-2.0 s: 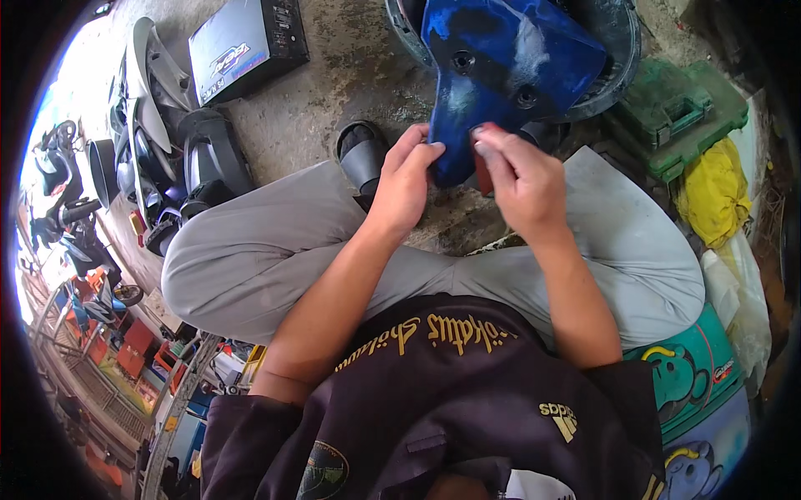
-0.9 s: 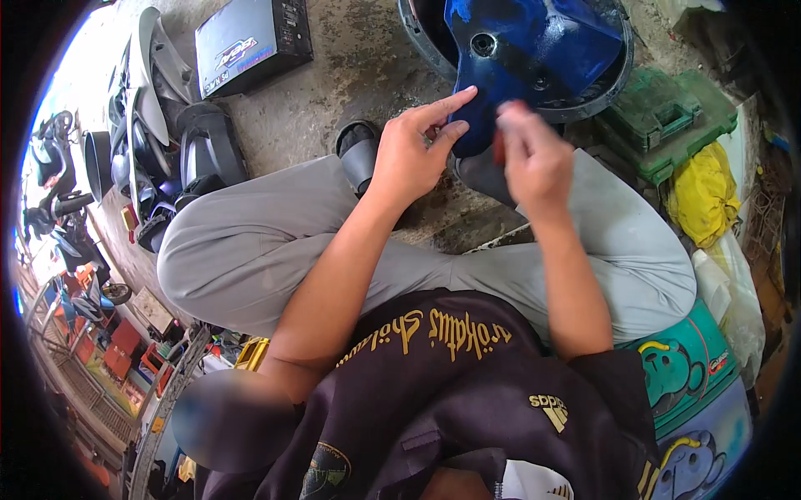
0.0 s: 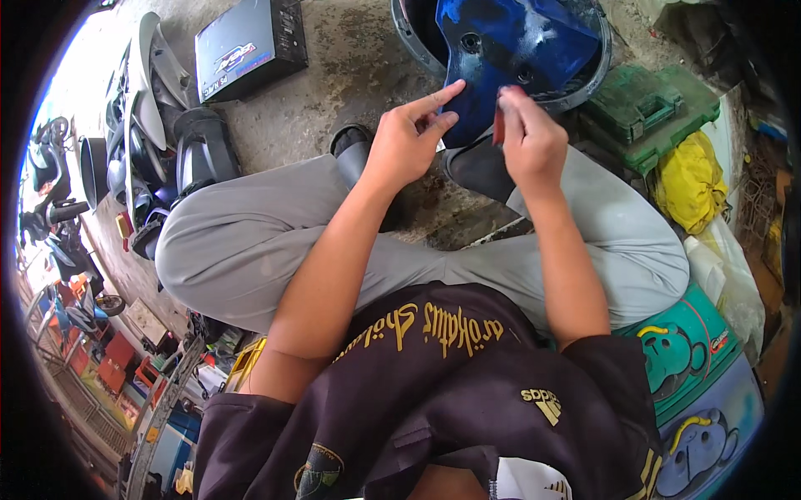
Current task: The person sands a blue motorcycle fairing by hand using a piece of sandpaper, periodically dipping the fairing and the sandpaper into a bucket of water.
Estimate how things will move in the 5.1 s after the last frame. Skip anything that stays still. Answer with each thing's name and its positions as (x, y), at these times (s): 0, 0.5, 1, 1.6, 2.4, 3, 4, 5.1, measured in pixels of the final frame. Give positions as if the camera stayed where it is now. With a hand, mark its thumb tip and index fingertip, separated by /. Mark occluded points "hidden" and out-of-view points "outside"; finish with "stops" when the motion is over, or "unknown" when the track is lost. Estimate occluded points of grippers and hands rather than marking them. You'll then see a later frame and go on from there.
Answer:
blue motorcycle fairing: (506, 52) (506, 50) (506, 51) (502, 52) (492, 58) (499, 74) (492, 68) (496, 68)
red folded sandpaper: (502, 116) (490, 135) (487, 141) (478, 139) (493, 121) (463, 146) (448, 164) (447, 156)
left hand: (453, 124)/(459, 88) (455, 118)/(459, 85) (463, 119)/(465, 84) (463, 123)/(464, 87) (448, 127)/(421, 65) (471, 65)/(489, 26) (478, 61)/(492, 26) (478, 57)/(491, 22)
right hand: (505, 109)/(502, 97) (494, 126)/(488, 118) (486, 138)/(482, 124) (484, 128)/(481, 117) (497, 107)/(497, 100) (466, 148)/(462, 138) (451, 162)/(448, 159) (451, 164)/(444, 160)

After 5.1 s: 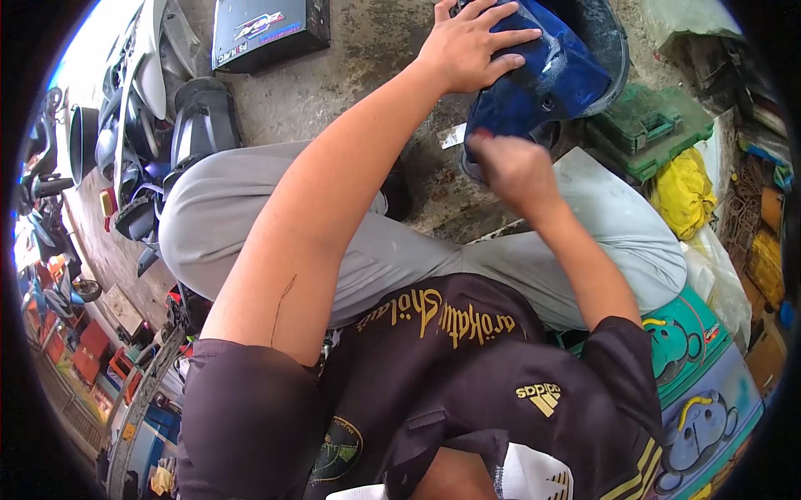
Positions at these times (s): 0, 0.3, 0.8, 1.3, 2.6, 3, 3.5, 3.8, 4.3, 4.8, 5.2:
red folded sandpaper: (479, 144) (484, 124) (477, 145) (487, 150) (504, 156) (486, 170) (486, 152) (501, 124) (526, 102) (537, 79) (579, 94)
right hand: (482, 153)/(476, 148) (485, 131)/(479, 123) (483, 152)/(477, 142) (490, 149)/(485, 140) (490, 166)/(489, 152) (506, 144)/(502, 137) (488, 147)/(487, 140) (503, 129)/(498, 116) (526, 91)/(523, 85) (547, 64)/(543, 70) (586, 86)/(589, 87)

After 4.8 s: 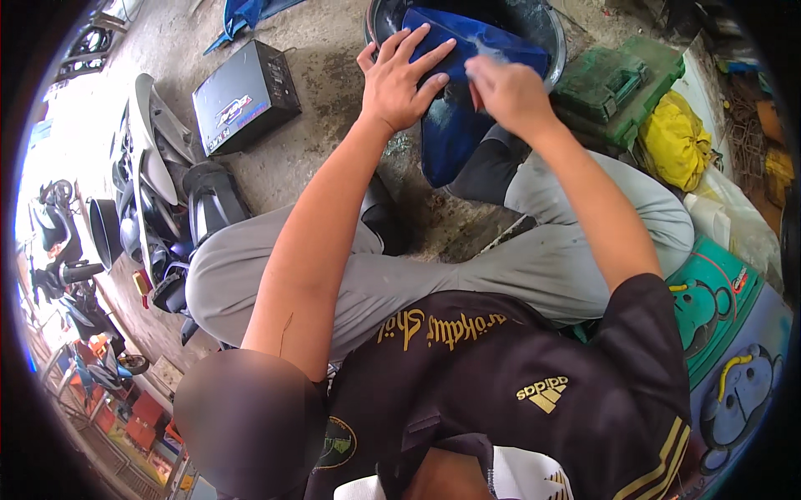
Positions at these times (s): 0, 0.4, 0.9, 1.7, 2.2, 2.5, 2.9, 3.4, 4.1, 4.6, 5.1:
blue motorcycle fairing: (469, 81) (474, 80) (477, 81) (473, 82) (472, 82) (472, 82) (469, 82) (463, 73) (465, 73) (463, 68) (463, 63)
red folded sandpaper: (474, 86) (523, 85) (524, 106) (511, 112) (501, 126) (488, 129) (494, 117) (477, 137) (466, 99) (434, 42) (468, 94)
left hand: (444, 76)/(454, 42) (450, 75)/(454, 37) (450, 76)/(455, 40) (446, 74)/(451, 38) (447, 77)/(453, 41) (446, 77)/(451, 41) (447, 81)/(445, 39) (443, 123)/(401, 105) (436, 154)/(427, 133) (443, 155)/(434, 132) (441, 157)/(434, 136)
right hand: (476, 69)/(478, 76) (527, 74)/(530, 73) (532, 88)/(533, 95) (517, 95)/(512, 94) (507, 112)/(505, 113) (489, 128)/(486, 127) (495, 107)/(494, 104) (475, 119)/(477, 118) (466, 101)/(462, 95) (440, 49)/(434, 49) (475, 103)/(465, 99)

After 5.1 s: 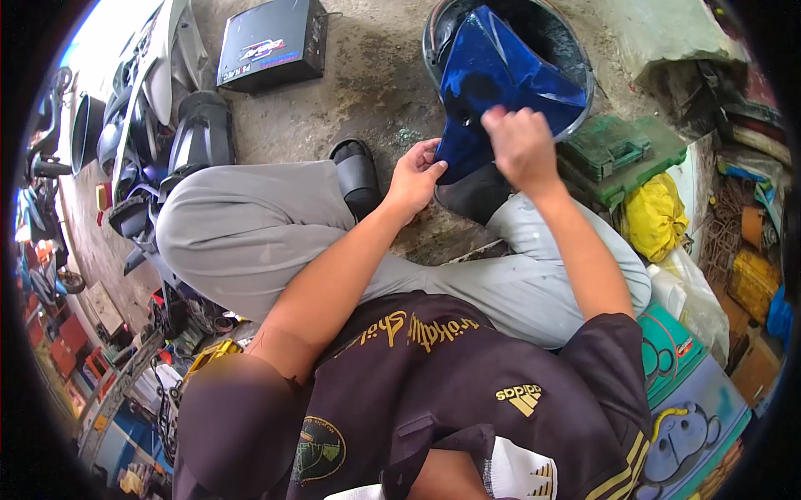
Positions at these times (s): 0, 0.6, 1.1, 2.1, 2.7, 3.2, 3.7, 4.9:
blue motorcycle fairing: (496, 87) (501, 98) (505, 100) (504, 102) (506, 107) (502, 112) (499, 113) (493, 102)
red folded sandpaper: (494, 116) (506, 142) (480, 131) (465, 126) (475, 161) (470, 173) (498, 180) (669, 123)
left hand: (445, 163)/(443, 142) (453, 148)/(455, 131) (448, 148)/(457, 132) (454, 153)/(460, 139) (460, 153)/(464, 139) (459, 151)/(462, 138) (473, 155)/(464, 132) (479, 104)/(462, 86)
right hand: (497, 126)/(490, 120) (501, 150)/(497, 142) (482, 142)/(478, 135) (472, 138)/(465, 131) (484, 172)/(472, 161) (477, 189)/(465, 180) (504, 174)/(499, 164) (668, 132)/(682, 87)

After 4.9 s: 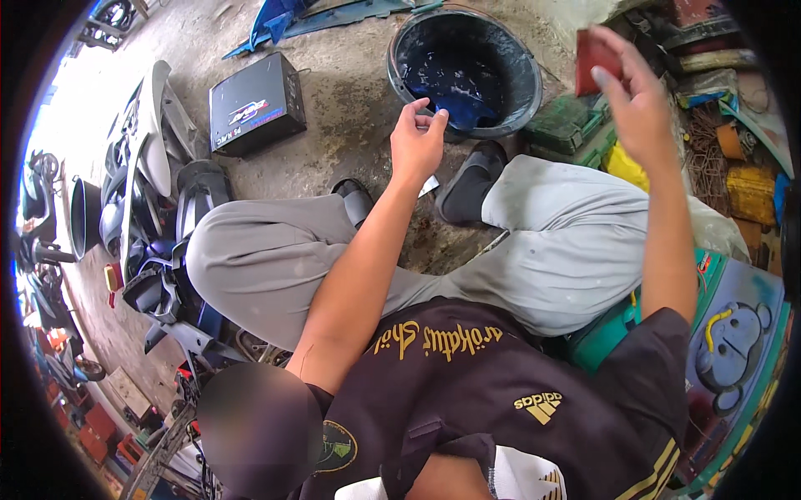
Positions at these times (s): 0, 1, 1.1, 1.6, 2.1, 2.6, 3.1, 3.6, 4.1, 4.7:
red folded sandpaper: (595, 62) (516, 52) (504, 52) (473, 58) (522, 28) (517, 30) (512, 26) (506, 13) (514, 17) (514, 17)
left hand: (447, 113)/(429, 104) (433, 77)/(439, 59) (432, 87)/(439, 69) (435, 96)/(437, 82) (436, 93)/(437, 81) (435, 89)/(438, 79) (424, 56)/(428, 47) (428, 73)/(429, 61) (428, 88)/(428, 77) (449, 109)/(448, 96)
right hand: (596, 70)/(591, 29) (520, 61)/(507, 56) (507, 64)/(495, 61) (471, 68)/(465, 67) (523, 35)/(521, 31) (513, 38)/(512, 34) (504, 41)/(500, 31) (501, 31)/(504, 19) (466, 100)/(466, 94) (470, 104)/(467, 108)

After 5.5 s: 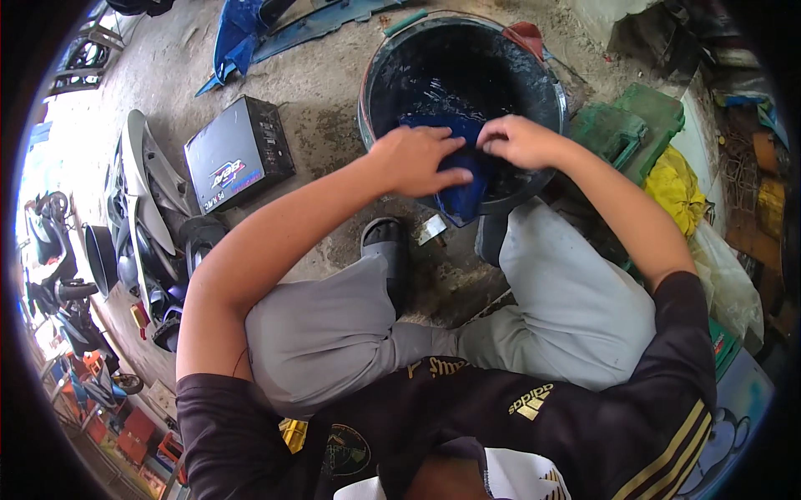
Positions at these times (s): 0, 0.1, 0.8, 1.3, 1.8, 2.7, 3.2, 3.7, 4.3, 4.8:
blue motorcycle fairing: (458, 160) (459, 159) (461, 160) (457, 161) (481, 161) (481, 162) (463, 159) (461, 161) (454, 163) (466, 153)
left hand: (460, 182)/(456, 143) (465, 195)/(461, 143) (461, 159)/(446, 129) (457, 167)/(436, 133) (476, 170)/(460, 132) (475, 174)/(465, 134) (467, 175)/(451, 138) (454, 168)/(438, 135) (461, 174)/(442, 133) (468, 172)/(452, 134)
right hand: (485, 152)/(481, 150) (486, 109)/(484, 108) (488, 130)/(484, 130) (466, 128)/(470, 135) (481, 99)/(483, 98) (474, 99)/(474, 102) (471, 105)/(465, 112) (459, 137)/(459, 152) (456, 104)/(455, 112) (468, 103)/(464, 110)

